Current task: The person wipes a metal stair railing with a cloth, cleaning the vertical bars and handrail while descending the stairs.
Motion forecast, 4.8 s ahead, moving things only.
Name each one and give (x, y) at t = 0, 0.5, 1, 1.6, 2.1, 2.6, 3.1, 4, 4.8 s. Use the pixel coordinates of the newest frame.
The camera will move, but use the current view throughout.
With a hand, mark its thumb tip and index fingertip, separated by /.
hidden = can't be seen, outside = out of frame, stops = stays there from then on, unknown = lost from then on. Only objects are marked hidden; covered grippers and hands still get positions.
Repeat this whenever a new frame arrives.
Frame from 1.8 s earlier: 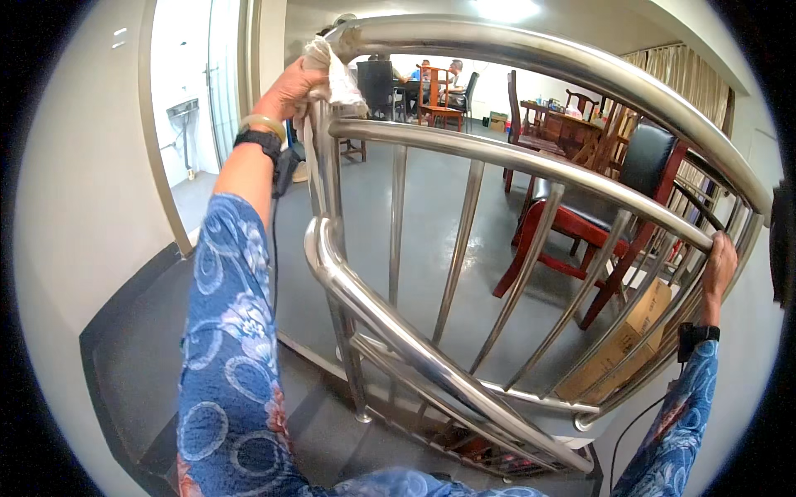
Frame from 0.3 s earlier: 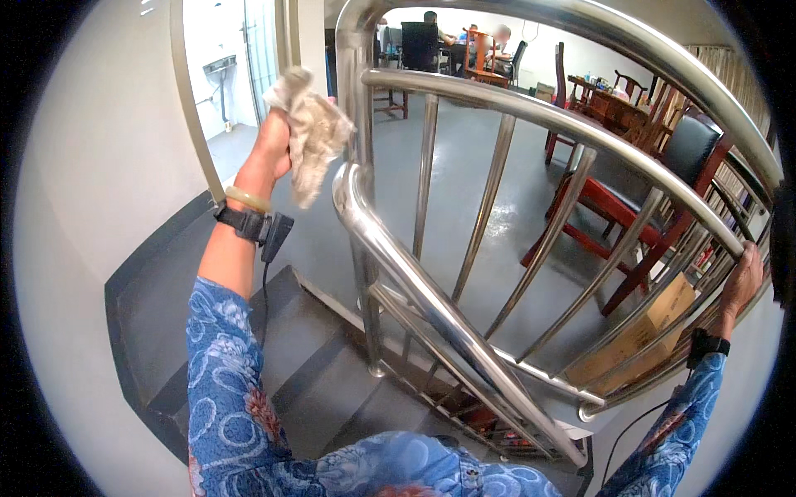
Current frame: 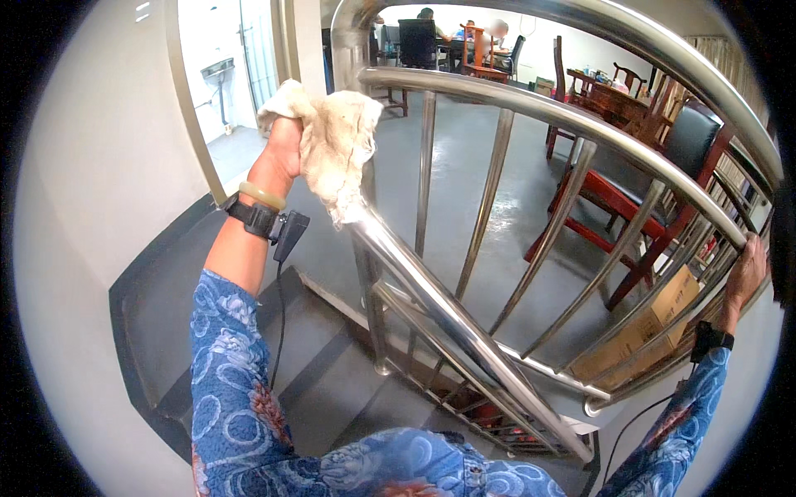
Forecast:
off-white cleaning cloth: (333, 143) (323, 145) (426, 61) (589, 124) (579, 114) (436, 76) (590, 116) (721, 209) (704, 190)
left hand: (295, 83)/(351, 99) (303, 89)/(335, 100) (430, 67)/(409, 74) (681, 171)/(666, 166) (578, 116)/(545, 107) (430, 65)/(425, 63) (664, 178)/(648, 154) (752, 257)/(750, 249) (702, 221)/(685, 182)
right hand: (750, 242)/(750, 236) (751, 241)/(751, 235) (751, 248)/(751, 238) (755, 244)/(752, 237) (747, 244)/(751, 231) (744, 233)/(745, 230) (744, 231)/(742, 228) (708, 307)/(716, 309) (708, 305)/(716, 313)

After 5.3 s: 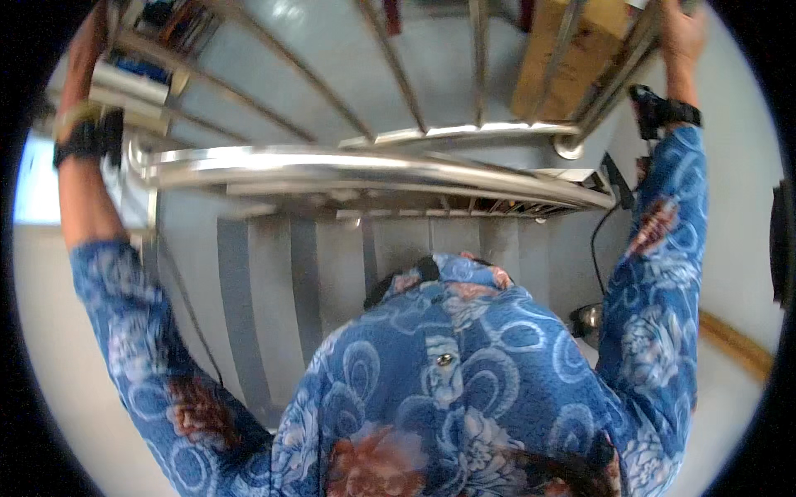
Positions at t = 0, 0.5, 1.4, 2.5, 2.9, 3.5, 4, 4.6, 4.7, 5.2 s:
off-white cleaning cloth: hidden hidden outside (356, 28) (381, 106) (389, 111) (514, 149) outside outside outside

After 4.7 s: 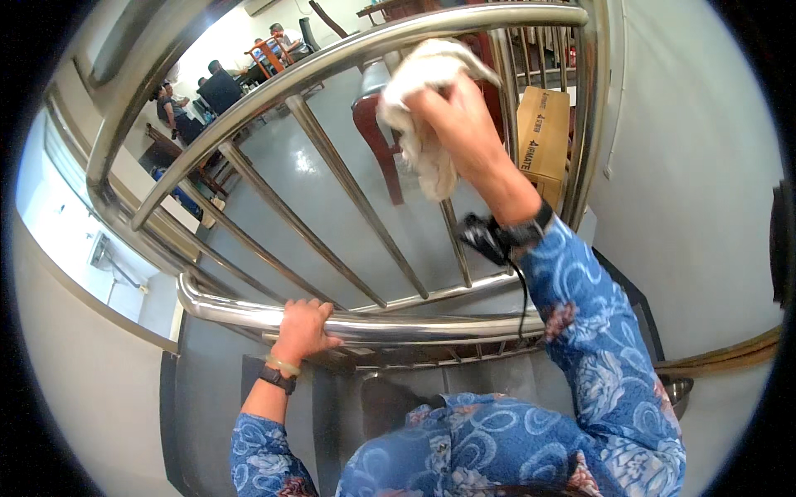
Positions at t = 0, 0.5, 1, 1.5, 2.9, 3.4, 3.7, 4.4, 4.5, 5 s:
off-white cleaning cloth: (420, 106) (436, 185) (480, 263) (495, 45) (568, 281) (530, 265) (530, 261) (566, 255) (570, 252) (568, 248)
left hand: (340, 340)/(329, 311) (341, 344)/(329, 313) (341, 340)/(327, 312) (340, 339)/(328, 310) (329, 337)/(318, 303) stops
right hand: (411, 92)/(404, 80) (429, 189)/(424, 180) (482, 263)/(469, 255) (487, 61)/(483, 74) (554, 280)/(554, 273) (512, 282)/(516, 266) (513, 271)/(517, 266) (547, 268)/(561, 251) (547, 264)/(559, 248) (543, 257)/(567, 240)

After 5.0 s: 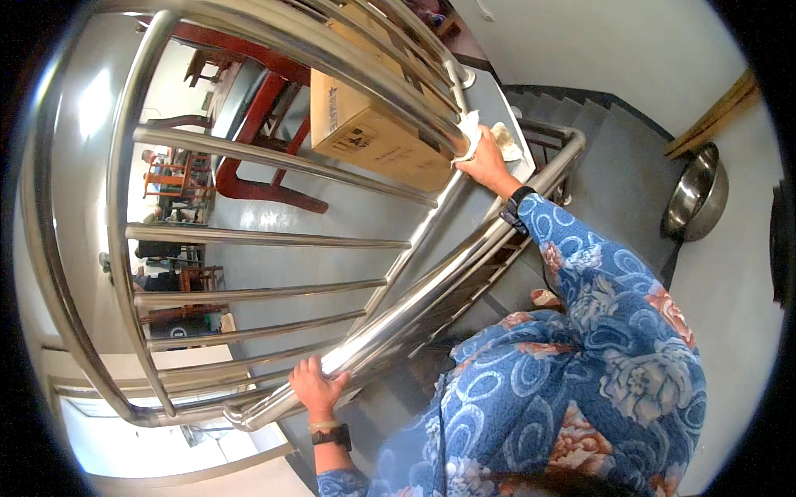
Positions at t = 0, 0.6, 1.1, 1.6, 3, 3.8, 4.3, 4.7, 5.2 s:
off-white cleaning cloth: (473, 134) (409, 85) (451, 113) (463, 89) hidden outside hidden hidden outside
left hand: (347, 374)/(318, 360) (349, 376)/(322, 361) (350, 372)/(320, 357) (353, 367)/(327, 359) stops
right hand: (456, 163)/(465, 128) (391, 117)/(393, 71) (432, 136)/(441, 97) (453, 100)/(449, 84) unknown

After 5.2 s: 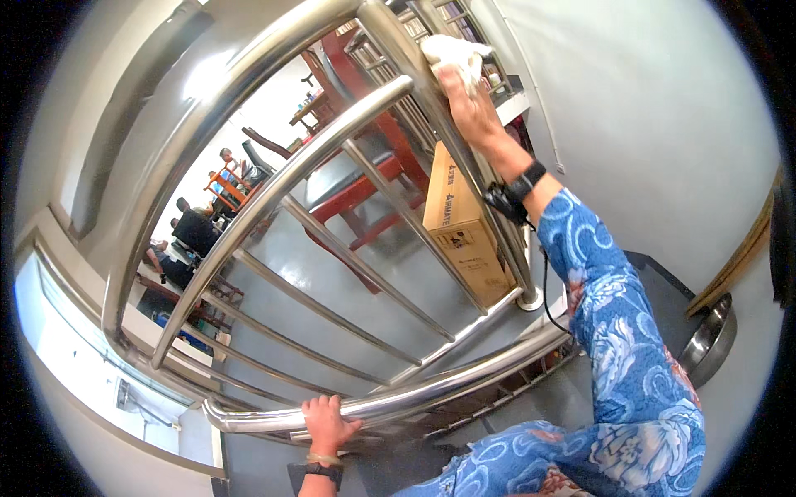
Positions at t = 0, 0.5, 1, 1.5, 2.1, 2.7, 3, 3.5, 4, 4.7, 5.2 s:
off-white cleaning cloth: (455, 57) (516, 207) (545, 318) (555, 289) (537, 234) (523, 323) (482, 354) (385, 388) (374, 384) (306, 424) (330, 415)
left hand: (360, 422)/(340, 405) (359, 423)/(338, 403) (357, 422)/(338, 402) (353, 425)/(335, 401) (357, 425)/(336, 401) (356, 420)/(339, 397) (362, 421)/(342, 397) (391, 406)/(368, 392) (355, 391)/(352, 389) (255, 437)/(247, 434) (293, 413)/(292, 407)
right hand: (445, 72)/(434, 72) (509, 200)/(499, 200) (557, 275)/(545, 279) (578, 267)/(555, 266) (536, 238)/(533, 240) (542, 299)/(523, 305) (480, 385)/(473, 361) (403, 422)/(377, 399) (410, 410)/(384, 383) (388, 418)/(356, 399) (387, 415)/(358, 390)

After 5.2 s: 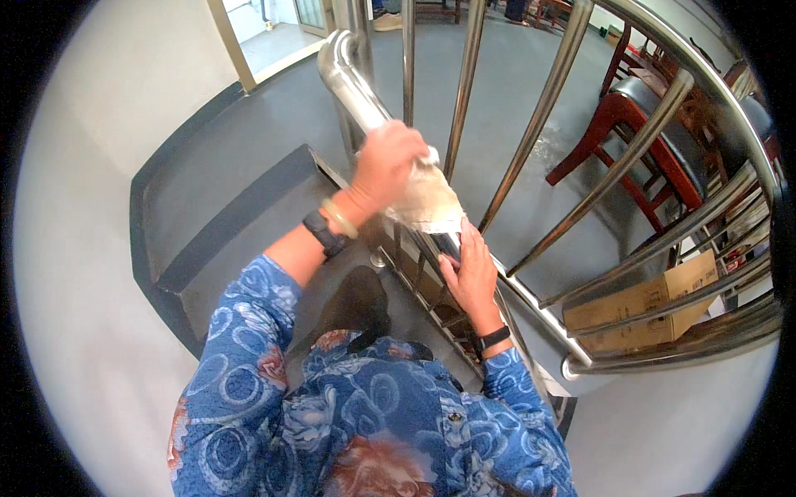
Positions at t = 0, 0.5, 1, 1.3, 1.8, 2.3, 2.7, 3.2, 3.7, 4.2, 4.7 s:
off-white cleaning cloth: (425, 196) (392, 159) (379, 162) (371, 133) (367, 61) (366, 51) (359, 53) (352, 129) (360, 163) (361, 172) (377, 210)
left hand: (410, 152)/(421, 149) (318, 81)/(322, 78) (439, 208)/(449, 187) (419, 167)/(423, 146) (369, 60)/(355, 23) (364, 21)/(338, 46) (336, 40)/(360, 43) (361, 130)/(359, 126) (379, 169)/(360, 156) (386, 176)/(361, 166) (389, 211)/(369, 197)
right hand: (443, 257)/(467, 218) (443, 257)/(458, 221) (448, 260)/(463, 224) (450, 262)/(472, 226) (451, 263)/(473, 231) (452, 260)/(473, 227) (450, 260)/(473, 225) (454, 258)/(477, 223) (456, 262)/(479, 227) (459, 267)/(481, 231) (470, 278)/(494, 240)

